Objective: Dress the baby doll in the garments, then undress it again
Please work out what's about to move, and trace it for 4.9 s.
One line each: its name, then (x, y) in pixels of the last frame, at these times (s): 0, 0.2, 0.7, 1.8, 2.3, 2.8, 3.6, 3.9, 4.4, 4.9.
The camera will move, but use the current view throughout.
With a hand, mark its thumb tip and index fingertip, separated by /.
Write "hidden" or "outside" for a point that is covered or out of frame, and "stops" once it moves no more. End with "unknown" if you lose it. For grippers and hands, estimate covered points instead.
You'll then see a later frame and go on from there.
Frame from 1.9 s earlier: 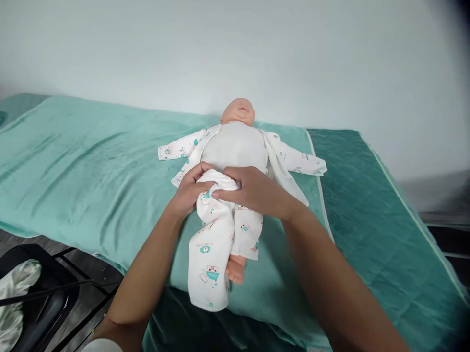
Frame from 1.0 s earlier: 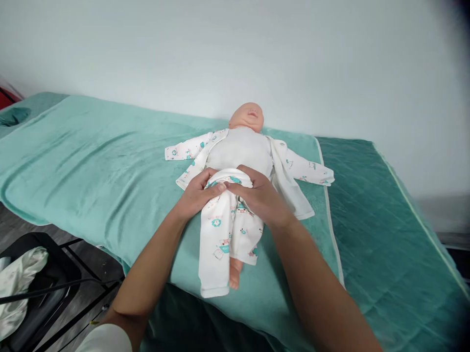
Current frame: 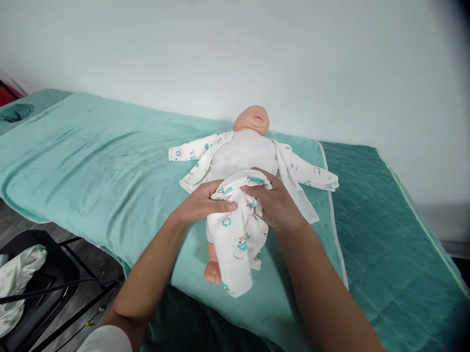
white printed baby pants: (236, 225) (236, 225) (236, 227) (246, 265) (246, 274) (238, 274) (243, 278) (236, 273) (224, 252) (229, 230)
left hand: (236, 207)/(234, 199) (233, 206)/(233, 197) (227, 199)/(230, 191) (228, 282)/(225, 280) (222, 301)/(218, 292) (208, 289)/(210, 286) (208, 272)/(210, 278) (203, 250)/(204, 253) (200, 218)/(201, 219) (207, 194)/(208, 193)
right hand: (240, 186)/(244, 184) (234, 191)/(243, 191) (228, 208)/(222, 200) (236, 235)/(230, 230) (232, 245)/(231, 239) (227, 250)/(227, 242) (227, 260)/(230, 245) (226, 256)/(234, 243) (224, 240)/(226, 233) (229, 213)/(229, 213)

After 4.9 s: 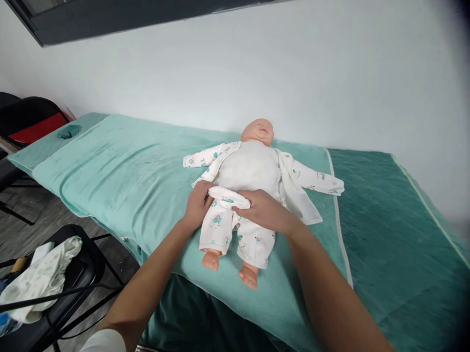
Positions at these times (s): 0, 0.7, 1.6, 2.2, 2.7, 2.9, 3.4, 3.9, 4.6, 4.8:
white printed baby pants: (234, 223) (237, 218) (235, 224) (237, 224) (238, 218) (239, 217) (238, 216) (239, 210) stops
white printed baby jacket: (288, 175) (288, 175) (288, 175) (288, 173) (288, 169) (289, 169) (282, 154) stops
left hand: (216, 193)/(216, 192) (213, 197)/(213, 196) (208, 188)/(208, 197) (213, 161)/(215, 158) (196, 159)/(193, 162) (199, 162)/(199, 159) (230, 192)/(230, 193) (224, 168)/(215, 171) (223, 171)/(220, 171) (220, 174)/(220, 173)
right hand: (233, 208)/(234, 209) (244, 193)/(241, 197) (236, 217)/(242, 210) (230, 214)/(250, 210) (239, 208)/(249, 209) (237, 198)/(247, 203) (241, 184)/(246, 190) (267, 176)/(268, 177) (272, 171)/(278, 169) (268, 180)/(274, 181)

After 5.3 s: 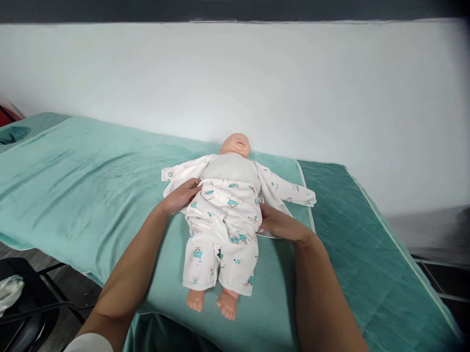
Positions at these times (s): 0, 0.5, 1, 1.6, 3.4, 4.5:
white printed baby pants: (223, 231) (222, 228) (227, 226) (227, 225) (227, 217) (226, 224)
right hand: (248, 227)/(235, 212) (250, 223)/(240, 214) (257, 194)/(260, 207) (251, 199)/(251, 199) (250, 189)/(244, 180) (243, 184)/(247, 182)

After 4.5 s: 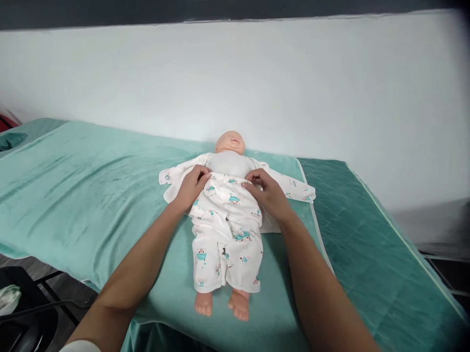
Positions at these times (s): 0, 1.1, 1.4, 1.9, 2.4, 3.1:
left hand: (210, 174)/(208, 176) (213, 165)/(212, 166) (206, 172)/(207, 175) (211, 167)/(210, 171) (212, 154)/(209, 158) (206, 181)/(211, 167)
right hand: (243, 183)/(247, 181) (244, 167)/(249, 175) (245, 169)/(250, 175) (245, 169)/(251, 174) (245, 158)/(252, 168) (254, 178)/(254, 176)

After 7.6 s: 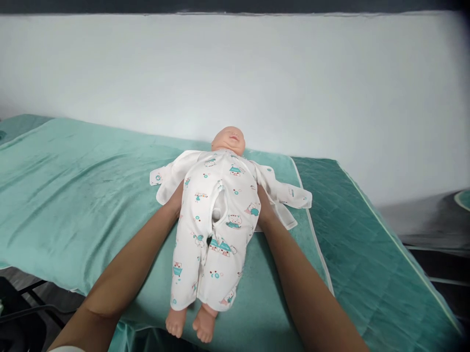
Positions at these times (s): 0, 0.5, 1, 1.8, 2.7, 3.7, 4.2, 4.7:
white printed baby pants: (214, 227) (214, 226) (217, 220) (201, 269) (191, 347) outside (208, 241) (211, 241)
white printed baby jacket: (267, 182) (265, 179) (264, 178) (262, 193) stops
baby doll: (221, 186) (220, 184) (221, 183) (215, 195) (215, 195) (215, 195) (215, 190) (216, 191)
right hand: (236, 190)/(233, 189) (235, 188)/(232, 185) (237, 187)/(235, 176) (218, 294)/(212, 274) (225, 329)/(211, 310) (240, 350)/outside (229, 223)/(225, 217) (227, 234)/(220, 228)

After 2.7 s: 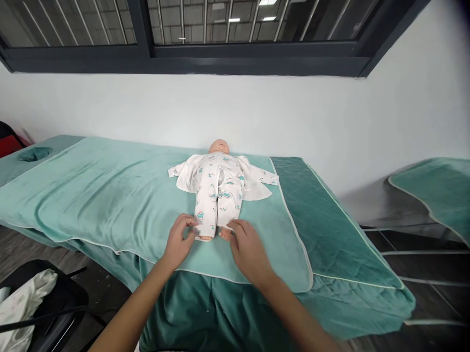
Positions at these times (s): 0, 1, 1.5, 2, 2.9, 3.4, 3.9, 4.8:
white printed baby jacket: (250, 175) (250, 175) (250, 175) (250, 175) (249, 174) (249, 179) (242, 171) (228, 169)
left hand: (194, 230)/(198, 228) (217, 235)/(221, 234) (205, 194)/(209, 187) (207, 194)/(206, 190) (188, 189)/(185, 186) (178, 189)/(176, 184) (178, 188)/(175, 182) (221, 174)/(225, 177)
right hand: (232, 237)/(223, 229) (240, 241)/(239, 245) (230, 196)/(227, 194) (229, 201)/(224, 199) (241, 198)/(241, 204) (262, 189)/(266, 189) (239, 180)/(245, 184) (228, 161)/(229, 162)

